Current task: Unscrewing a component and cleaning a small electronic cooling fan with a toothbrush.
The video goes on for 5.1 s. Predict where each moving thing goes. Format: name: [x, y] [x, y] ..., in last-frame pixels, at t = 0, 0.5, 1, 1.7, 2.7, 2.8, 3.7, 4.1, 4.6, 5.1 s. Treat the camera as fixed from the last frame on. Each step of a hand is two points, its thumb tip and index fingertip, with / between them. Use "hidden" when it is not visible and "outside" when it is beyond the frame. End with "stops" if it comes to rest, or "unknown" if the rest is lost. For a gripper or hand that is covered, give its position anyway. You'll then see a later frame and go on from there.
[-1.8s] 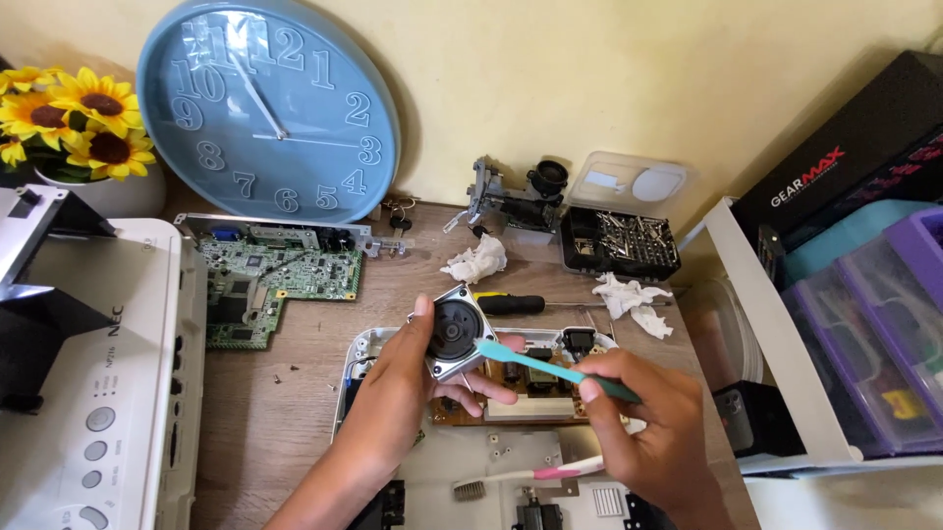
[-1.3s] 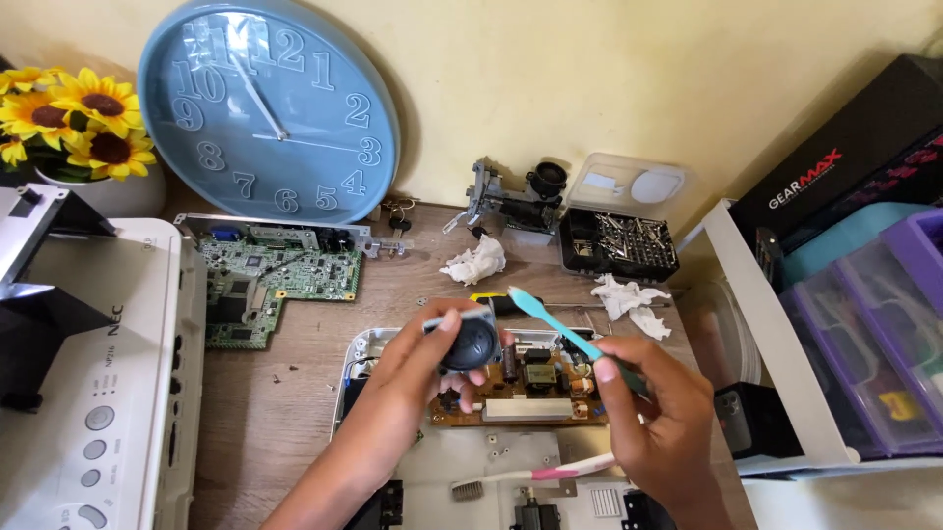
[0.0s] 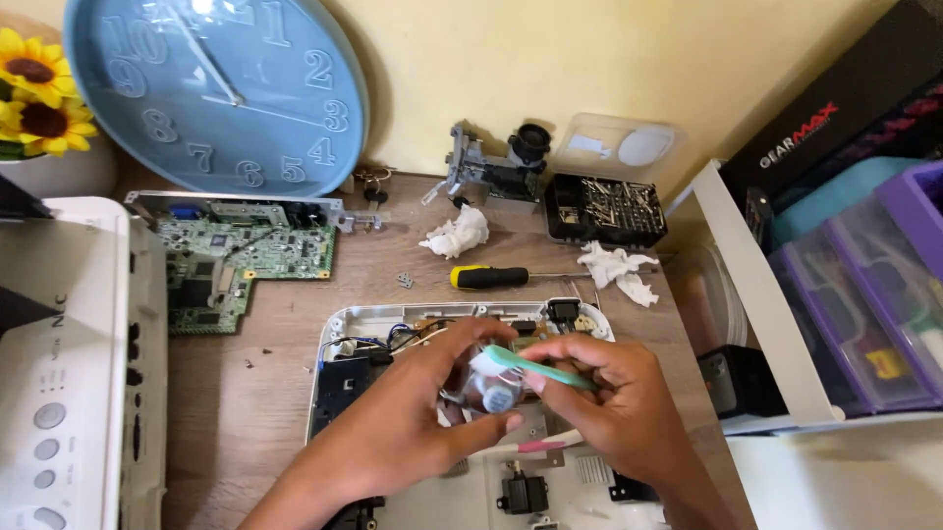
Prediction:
small square metal-framed speaker (fan-like component): [492, 387] [481, 361] [473, 352] [467, 341] [467, 338] [467, 341] [465, 346] [450, 354] [440, 337] [438, 312]
teal toothbrush: [548, 371] [547, 344] [544, 329] [545, 328] [551, 325] [544, 332] [531, 336] [516, 353] [533, 345] [535, 336]
left hand: [522, 421]/[521, 347] [511, 381]/[503, 351] [503, 366]/[484, 340] [498, 354]/[490, 313] [491, 351]/[476, 279] [493, 353]/[478, 282] [491, 359]/[489, 320] [461, 366]/[500, 311] [457, 350]/[474, 301] [457, 318]/[454, 278]
right hand: [529, 381]/[515, 362] [566, 347]/[563, 353] [562, 336]/[566, 345] [560, 334]/[569, 355] [561, 333]/[564, 358] [554, 338]/[566, 363] [543, 348]/[560, 372] [528, 365]/[561, 398] [547, 356]/[568, 385] [547, 349]/[561, 381]

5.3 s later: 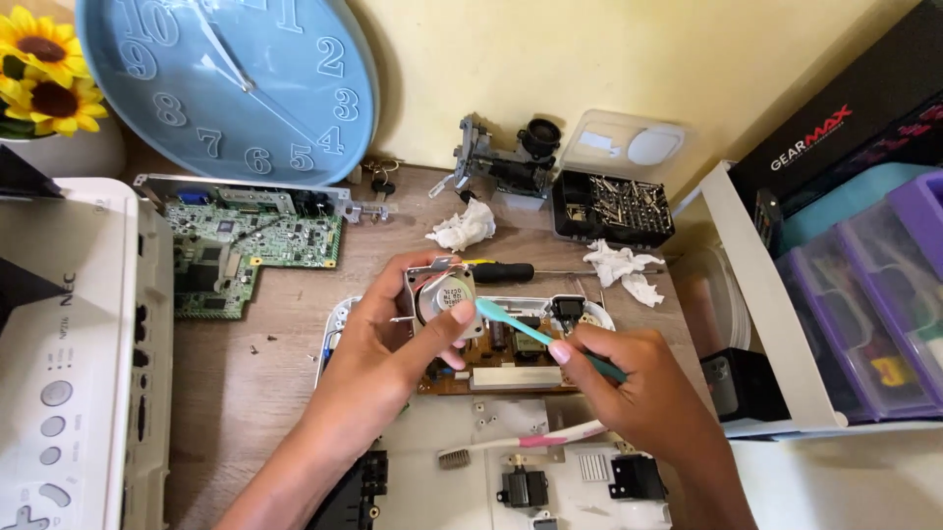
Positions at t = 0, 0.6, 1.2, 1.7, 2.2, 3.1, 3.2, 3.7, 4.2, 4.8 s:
small square metal-framed speaker (fan-like component): [446, 300] [453, 303] [461, 297] [467, 306] [477, 325] [477, 312] [480, 313] [488, 318] [477, 307] [457, 300]
teal toothbrush: [548, 342] [529, 357] [520, 358] [521, 367] [515, 370] [535, 361] [541, 362] [512, 370] [530, 372] [576, 337]
left hand: [468, 311]/[456, 261] [470, 321]/[437, 277] [455, 301]/[471, 295] [470, 310]/[461, 309] [487, 339]/[481, 328] [478, 327]/[468, 272] [480, 330]/[479, 293] [483, 335]/[478, 318] [478, 323]/[471, 310] [466, 314]/[443, 295]
right hand: [557, 349]/[594, 385] [541, 365]/[591, 396] [526, 368]/[561, 398] [524, 375]/[560, 403] [519, 378]/[559, 405] [549, 372]/[565, 388] [555, 372]/[575, 393] [535, 387]/[560, 412] [541, 385]/[565, 410] [590, 355]/[600, 372]

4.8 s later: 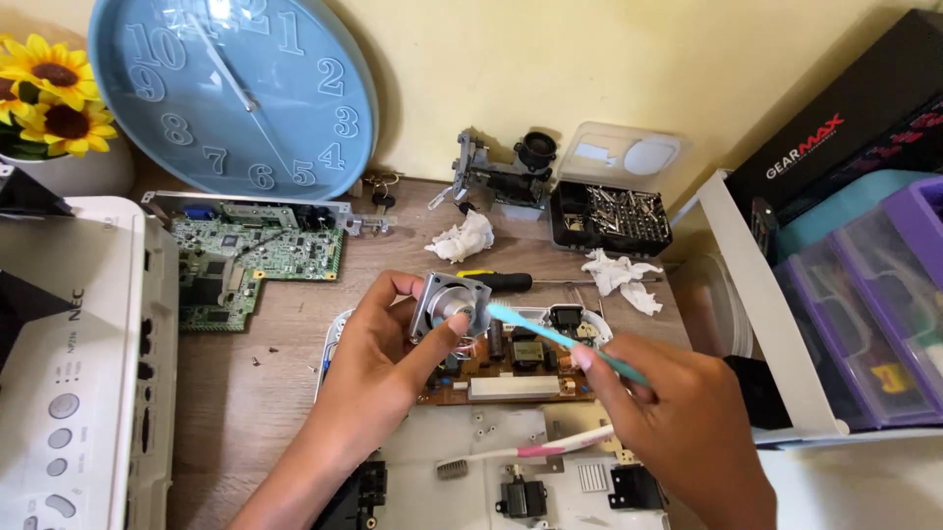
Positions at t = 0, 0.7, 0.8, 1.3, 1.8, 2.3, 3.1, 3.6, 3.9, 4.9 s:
small square metal-framed speaker (fan-like component): [451, 308] [455, 307] [451, 307] [475, 331] [476, 359] [485, 378] [488, 350] [487, 348] [496, 362] [496, 365]
teal toothbrush: [569, 343] [547, 362] [551, 360] [549, 350] [571, 363] [569, 379] [578, 354] [571, 354] [568, 362] [566, 371]
left hand: [460, 321]/[438, 303] [468, 327]/[448, 311] [465, 326]/[446, 311] [493, 357]/[504, 318] [502, 382]/[519, 346] [508, 405]/[523, 366] [502, 370]/[501, 348] [495, 366]/[485, 346] [506, 392]/[503, 366] [504, 393]/[501, 370]
right hand: [582, 361]/[593, 378] [558, 373]/[584, 401] [560, 371]/[591, 402] [560, 361]/[585, 393] [583, 370]/[599, 395] [581, 382]/[608, 408] [589, 361]/[601, 389] [574, 357]/[613, 400] [575, 371]/[610, 415] [573, 379]/[600, 426]

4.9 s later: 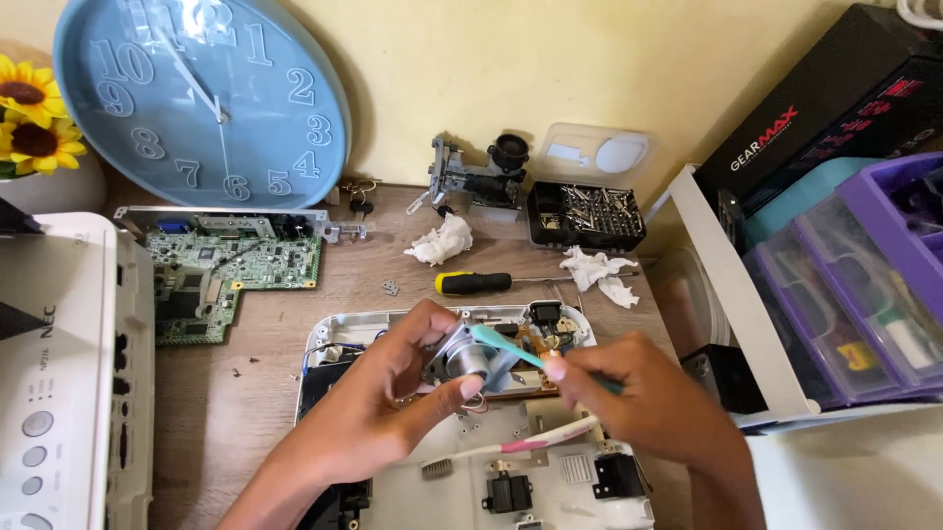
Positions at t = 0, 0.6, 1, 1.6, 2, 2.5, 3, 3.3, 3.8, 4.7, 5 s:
small square metal-framed speaker (fan-like component): [470, 359] [468, 343] [463, 342] [464, 346] [458, 344] [456, 343] [454, 340] [453, 339] [456, 342] [461, 350] [460, 349]
teal toothbrush: [542, 364] [591, 345] [542, 362] [541, 352] [550, 351] [544, 348] [544, 348] [543, 348] [545, 345] [547, 350] [546, 353]
left hand: [479, 386]/[475, 364] [468, 370]/[471, 330] [462, 365]/[462, 332] [465, 368]/[476, 331] [463, 370]/[466, 335] [461, 367]/[466, 332] [459, 362]/[464, 330] [459, 361]/[463, 334] [465, 363]/[466, 335] [468, 374]/[472, 338] [466, 372]/[471, 336]
right hand: [549, 371]/[578, 416] [610, 346]/[596, 389] [555, 365]/[614, 396] [553, 354]/[588, 395] [563, 351]/[588, 395] [555, 349]/[595, 390] [556, 350]/[578, 390] [558, 350]/[592, 391] [558, 344]/[590, 388] [557, 352]/[572, 389] [556, 355]/[578, 399]

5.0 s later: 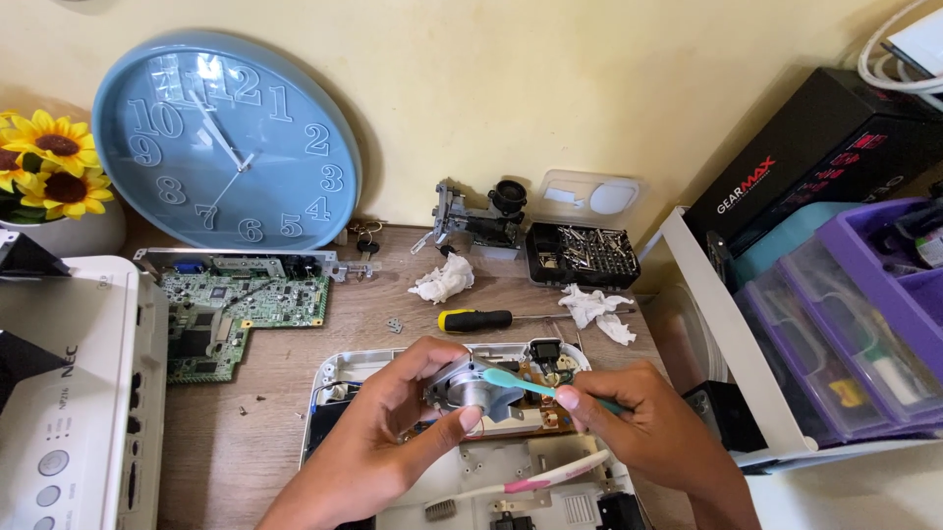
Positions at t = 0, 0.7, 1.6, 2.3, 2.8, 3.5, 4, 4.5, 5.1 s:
right hand: [561, 394]/[584, 438] [551, 401]/[572, 449] [568, 386]/[581, 439] [569, 386]/[585, 438] [561, 391]/[591, 436] [557, 405]/[584, 454] [559, 402]/[596, 453] [559, 403]/[599, 454] [575, 400]/[565, 398]

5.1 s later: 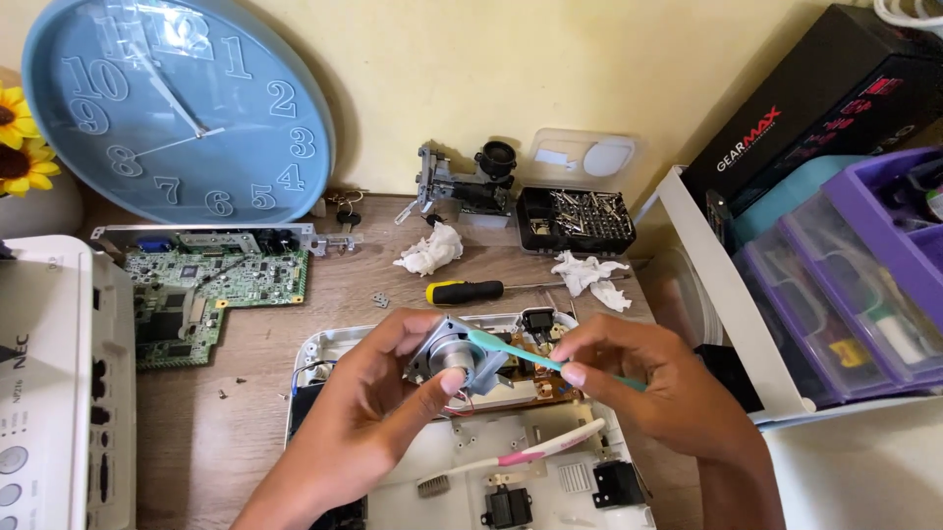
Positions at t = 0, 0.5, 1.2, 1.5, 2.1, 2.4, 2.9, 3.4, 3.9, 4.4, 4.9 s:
teal toothbrush: [553, 364] [548, 360] [551, 370] [549, 367] [552, 372] [547, 366] [549, 370] [552, 369] [555, 369] [575, 358] [558, 355]
right hand: [567, 371]/[556, 369] [559, 373]/[564, 374] [558, 382]/[574, 394] [555, 382]/[567, 390] [557, 385]/[577, 393] [555, 383]/[563, 394] [557, 387]/[570, 395] [560, 387]/[572, 396] [560, 385]/[573, 390] [584, 371]/[586, 368] [566, 367]/[569, 368]

